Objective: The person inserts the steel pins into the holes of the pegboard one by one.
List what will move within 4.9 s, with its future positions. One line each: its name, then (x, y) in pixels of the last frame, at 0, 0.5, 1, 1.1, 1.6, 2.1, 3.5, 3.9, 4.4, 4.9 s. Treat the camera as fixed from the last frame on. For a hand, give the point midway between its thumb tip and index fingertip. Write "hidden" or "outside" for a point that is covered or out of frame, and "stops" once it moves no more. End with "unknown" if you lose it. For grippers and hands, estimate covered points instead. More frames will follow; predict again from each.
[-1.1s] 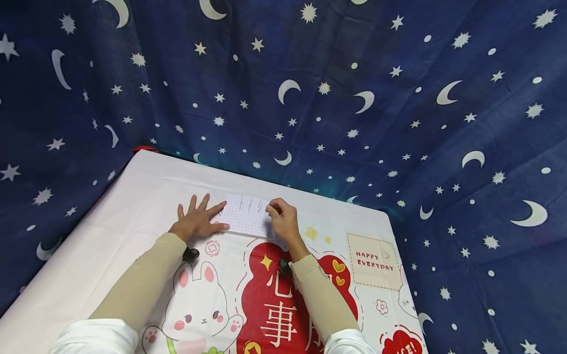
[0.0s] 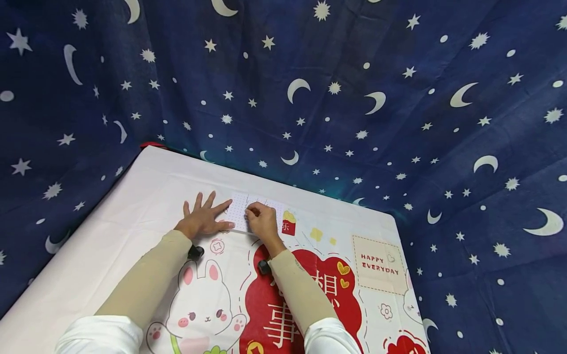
right hand: (246, 210) (245, 211) (244, 212) (244, 212) (244, 214) (244, 214) (243, 213) (250, 214) (296, 221) (310, 239)

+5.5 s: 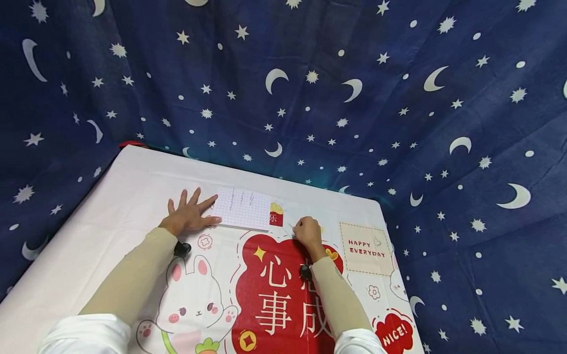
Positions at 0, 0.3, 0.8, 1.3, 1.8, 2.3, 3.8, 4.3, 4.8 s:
small steel pin: hidden (294, 227) (294, 217) (275, 212) (256, 207) (246, 204) (238, 210) stops
right hand: (296, 230) (296, 227) (295, 218) (276, 212) (258, 206) (248, 202) (239, 208) stops

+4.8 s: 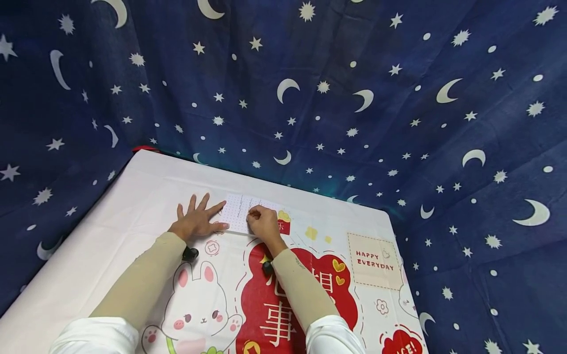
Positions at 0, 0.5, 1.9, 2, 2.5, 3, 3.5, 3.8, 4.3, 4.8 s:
right hand: (249, 215) (279, 222) (301, 239) (301, 239) (302, 238) (304, 243) (303, 241) (297, 242) (297, 244) (298, 238)

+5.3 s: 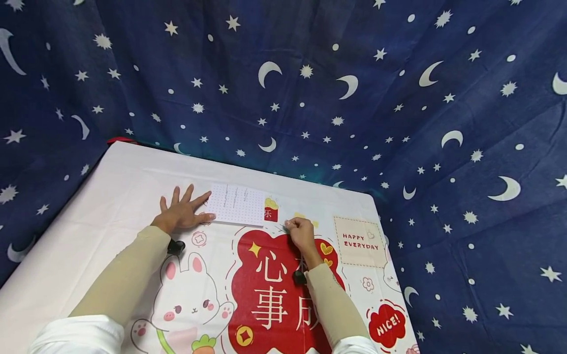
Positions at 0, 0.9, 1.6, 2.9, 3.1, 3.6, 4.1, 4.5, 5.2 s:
small steel pin: (285, 226) (284, 227) (263, 204) (244, 205) stops
right hand: (287, 225) (287, 226) (265, 202) (246, 201) stops

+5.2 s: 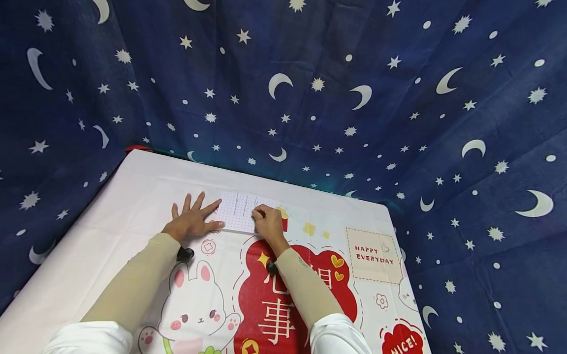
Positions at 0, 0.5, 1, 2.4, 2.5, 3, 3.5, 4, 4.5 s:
small steel pin: hidden hidden hidden (284, 230) (284, 224) (276, 210) (269, 201) (265, 204) (264, 206)
right hand: (253, 211) (256, 213) (287, 232) (286, 230) (285, 225) (279, 207) (271, 198) (267, 201) (266, 202)

